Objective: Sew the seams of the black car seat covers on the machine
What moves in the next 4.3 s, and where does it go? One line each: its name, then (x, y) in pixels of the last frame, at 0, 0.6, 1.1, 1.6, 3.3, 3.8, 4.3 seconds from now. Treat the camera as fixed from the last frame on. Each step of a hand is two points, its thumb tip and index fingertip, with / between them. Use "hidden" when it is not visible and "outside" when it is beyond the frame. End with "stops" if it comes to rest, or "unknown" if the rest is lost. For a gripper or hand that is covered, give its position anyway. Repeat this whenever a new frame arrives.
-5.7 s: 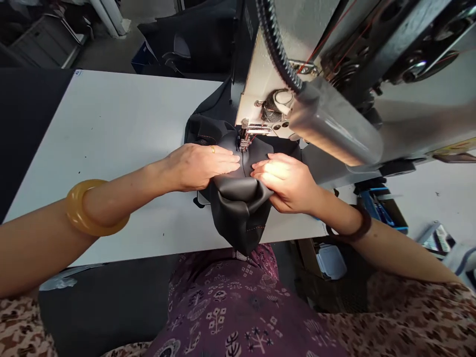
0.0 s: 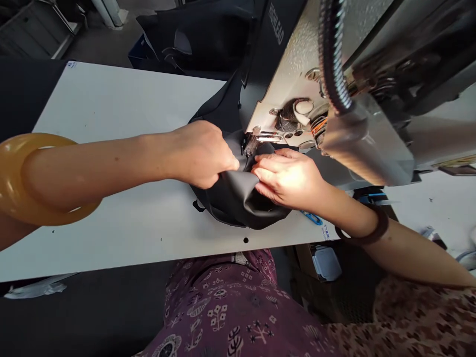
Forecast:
black car seat cover: (238, 177) (230, 165) (240, 165) (241, 169) (233, 157) stops
left hand: (213, 168)/(214, 172) (208, 170)/(214, 177) (213, 197)/(228, 188) (241, 208)/(248, 189) (228, 159)/(216, 163) (231, 173)/(232, 181) (234, 168)/(230, 179)
right hand: (252, 183)/(254, 181) (247, 172)/(241, 171) (269, 203)/(261, 196) (271, 202)/(276, 211) (222, 174)/(240, 175) (251, 188)/(257, 191) (240, 190)/(247, 195)

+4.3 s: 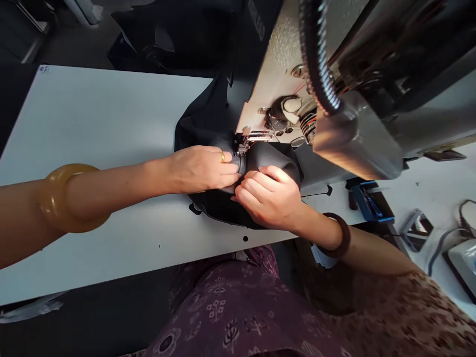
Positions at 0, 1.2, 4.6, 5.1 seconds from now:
black car seat cover: (227, 161) (227, 166) (233, 165) (231, 172)
left hand: (226, 170)/(224, 181) (223, 171)/(226, 175) (217, 178)/(231, 173) (225, 178)/(232, 169)
right hand: (234, 192)/(242, 196) (253, 185)/(246, 183) (253, 192)/(245, 188) (254, 179)/(250, 180)

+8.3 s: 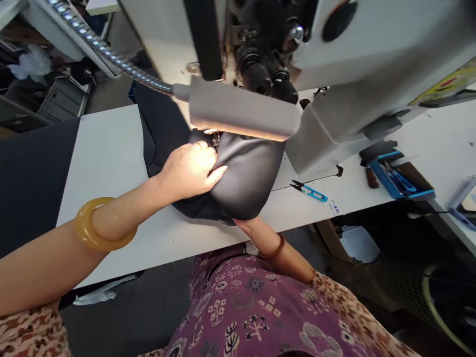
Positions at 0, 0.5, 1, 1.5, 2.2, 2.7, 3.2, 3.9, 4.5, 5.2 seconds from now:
black car seat cover: (205, 149) (180, 145) (178, 144) (174, 144) (150, 165) (143, 171) (145, 166) (145, 169) stops
left hand: (223, 166)/(208, 168) (213, 172)/(215, 170) (216, 175)/(219, 162) (216, 172)/(221, 164) (177, 205)/(171, 208) (206, 163)/(208, 168) (207, 163)/(207, 169) (211, 167)/(220, 163) (212, 167)/(217, 159) (220, 175)/(220, 167)
right hand: (214, 213)/(212, 212) (228, 170)/(221, 168) (232, 168)/(233, 173) (235, 159)/(232, 164) (238, 169)/(225, 164) (234, 168)/(228, 167) unknown

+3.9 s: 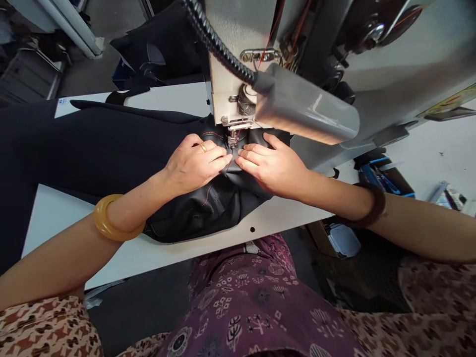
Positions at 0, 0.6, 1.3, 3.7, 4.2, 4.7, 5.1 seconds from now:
black car seat cover: (152, 164) (152, 163) (153, 166) (175, 165) (172, 161) (170, 157) (167, 160)
left hand: (224, 164)/(231, 160) (225, 164)/(228, 156) (233, 172)/(231, 164) (246, 187)/(238, 174) (244, 184)/(239, 169) (246, 175)/(241, 159) (232, 204)/(232, 164)
right hand: (249, 165)/(237, 160) (245, 155)/(235, 152) (245, 167)/(240, 166) unknown

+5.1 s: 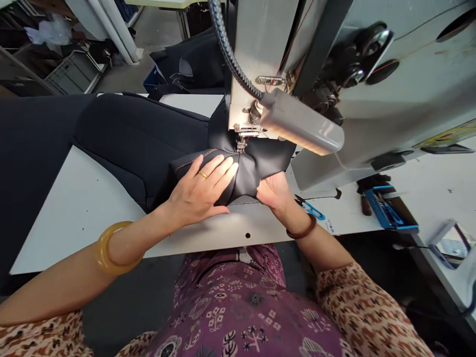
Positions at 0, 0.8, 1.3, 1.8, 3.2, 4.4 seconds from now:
black car seat cover: (182, 154) (185, 152) (182, 149) (182, 148) (183, 147) (182, 142)
left hand: (233, 203)/(237, 166) (228, 193)/(240, 166) (229, 189)/(241, 163) (233, 188)/(241, 166) (216, 184)/(241, 176) (226, 166)/(241, 165)
right hand: (261, 147)/(237, 159) (260, 168)/(265, 171) (261, 164)/(266, 171) (261, 159)/(268, 162) (244, 179)/(247, 178) (260, 139)/(263, 153)

